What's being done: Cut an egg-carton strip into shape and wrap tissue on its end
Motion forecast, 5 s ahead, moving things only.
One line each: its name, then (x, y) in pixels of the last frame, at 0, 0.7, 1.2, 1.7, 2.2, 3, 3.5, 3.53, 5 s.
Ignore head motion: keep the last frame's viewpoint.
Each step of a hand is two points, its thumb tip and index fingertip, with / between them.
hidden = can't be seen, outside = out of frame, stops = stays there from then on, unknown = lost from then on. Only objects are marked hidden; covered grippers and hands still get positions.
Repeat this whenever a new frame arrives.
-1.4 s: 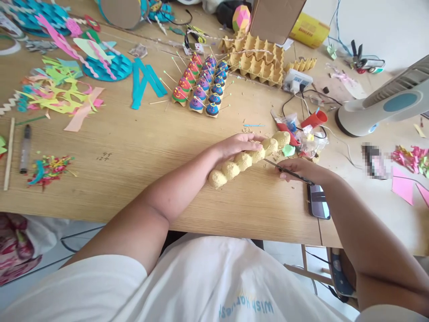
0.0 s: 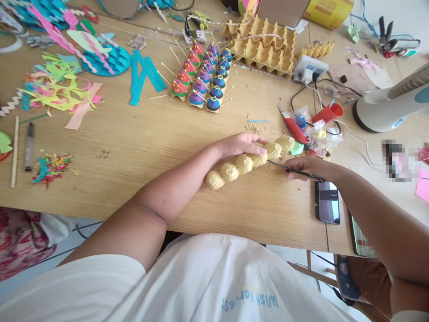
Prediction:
yellow egg-carton strip: (249, 162) (248, 163) (252, 148) (253, 146) (255, 146) (261, 149) (248, 150) stops
black-handled scissors: (296, 171) (291, 172) (298, 163) (283, 141) (286, 141) (287, 141) (284, 137) (284, 138) (263, 138)
left hand: (269, 153)/(272, 147) (267, 153)/(271, 147) (262, 132)/(266, 127) (265, 131)/(264, 123) (263, 131)/(264, 124) (265, 128)/(262, 127) (253, 116)/(258, 126) (253, 115)/(258, 125) (250, 114)/(263, 121)
right hand: (283, 175)/(286, 178) (280, 178)/(286, 178) (281, 167)/(288, 162) (267, 136)/(279, 133) (271, 137)/(281, 134) (276, 135)/(278, 134) (266, 137)/(278, 130) (265, 139)/(279, 130) (259, 147)/(261, 135)

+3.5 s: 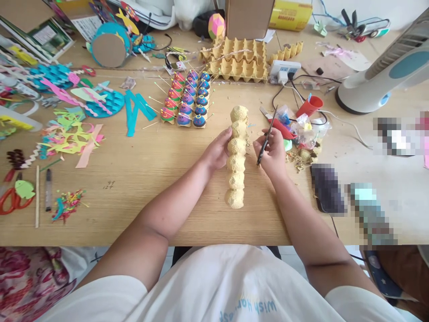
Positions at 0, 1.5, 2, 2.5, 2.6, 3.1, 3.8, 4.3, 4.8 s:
black-handled scissors: (267, 139) (250, 142) (259, 142) (250, 144) (250, 144) (250, 144) (250, 144) (259, 143) (252, 144)
left hand: (234, 124)/(241, 132) (231, 123)/(244, 127) (226, 127)/(237, 127) (229, 128)/(243, 124) (229, 127)/(243, 125) (229, 128)/(243, 127) (228, 128)/(241, 127) (226, 124)/(239, 122) (230, 126)/(244, 126)
right hand: (249, 143)/(261, 133) (247, 151)/(248, 140) (250, 144)/(254, 136) (246, 151)/(247, 139) (247, 152)/(247, 139) (247, 152)/(248, 142) (251, 153)/(249, 143) (249, 144)/(254, 141) (244, 148)/(249, 138)

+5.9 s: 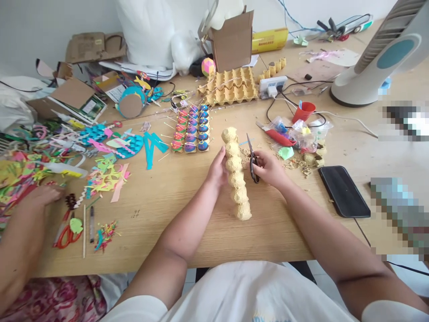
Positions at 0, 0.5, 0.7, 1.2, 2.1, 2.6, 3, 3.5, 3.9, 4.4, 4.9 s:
yellow egg-carton strip: (235, 173) (234, 174) (236, 174) (235, 175) (231, 173) (231, 175) (228, 175) stops
black-handled scissors: (252, 159) (255, 163) (255, 165) (255, 167) (255, 166) (254, 169) stops
right hand: (243, 165)/(247, 159) (243, 161)/(246, 166) (241, 161)/(248, 169) (242, 162)/(249, 171) (242, 162)/(247, 170) stops

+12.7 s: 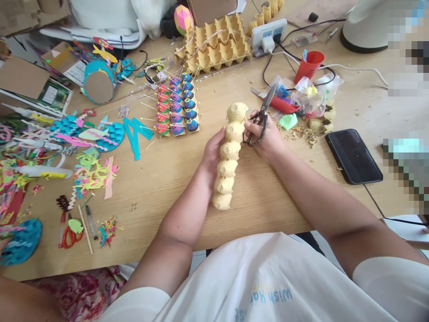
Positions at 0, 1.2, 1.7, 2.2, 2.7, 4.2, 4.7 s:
black-handled scissors: (261, 117) (260, 112) (257, 114) (248, 124) (246, 122) (248, 122) (250, 120)
left hand: (224, 121)/(237, 123) (225, 122)/(233, 127) (222, 120)/(231, 124) (215, 117)/(230, 123) (215, 119)/(229, 119) (215, 117)/(227, 124) (216, 118)/(226, 126)
right hand: (244, 120)/(254, 114) (244, 116)/(254, 109) (242, 119)/(251, 113) (233, 132)/(241, 118) (234, 129)/(240, 118) (233, 128)/(241, 118) (239, 127)/(243, 116)

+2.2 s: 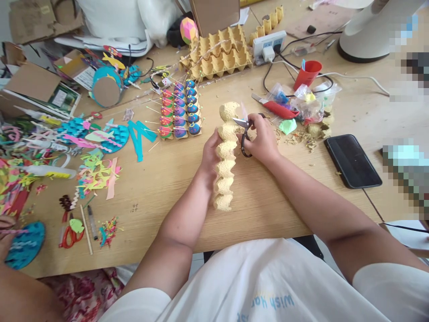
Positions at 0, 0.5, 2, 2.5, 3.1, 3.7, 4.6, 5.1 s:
right hand: (234, 136)/(242, 123) (235, 133)/(241, 122) (234, 132)/(242, 122) (239, 131)/(243, 121) (241, 130)/(243, 121) (240, 131)/(240, 124) (233, 130)/(239, 126) (233, 137)/(235, 126)

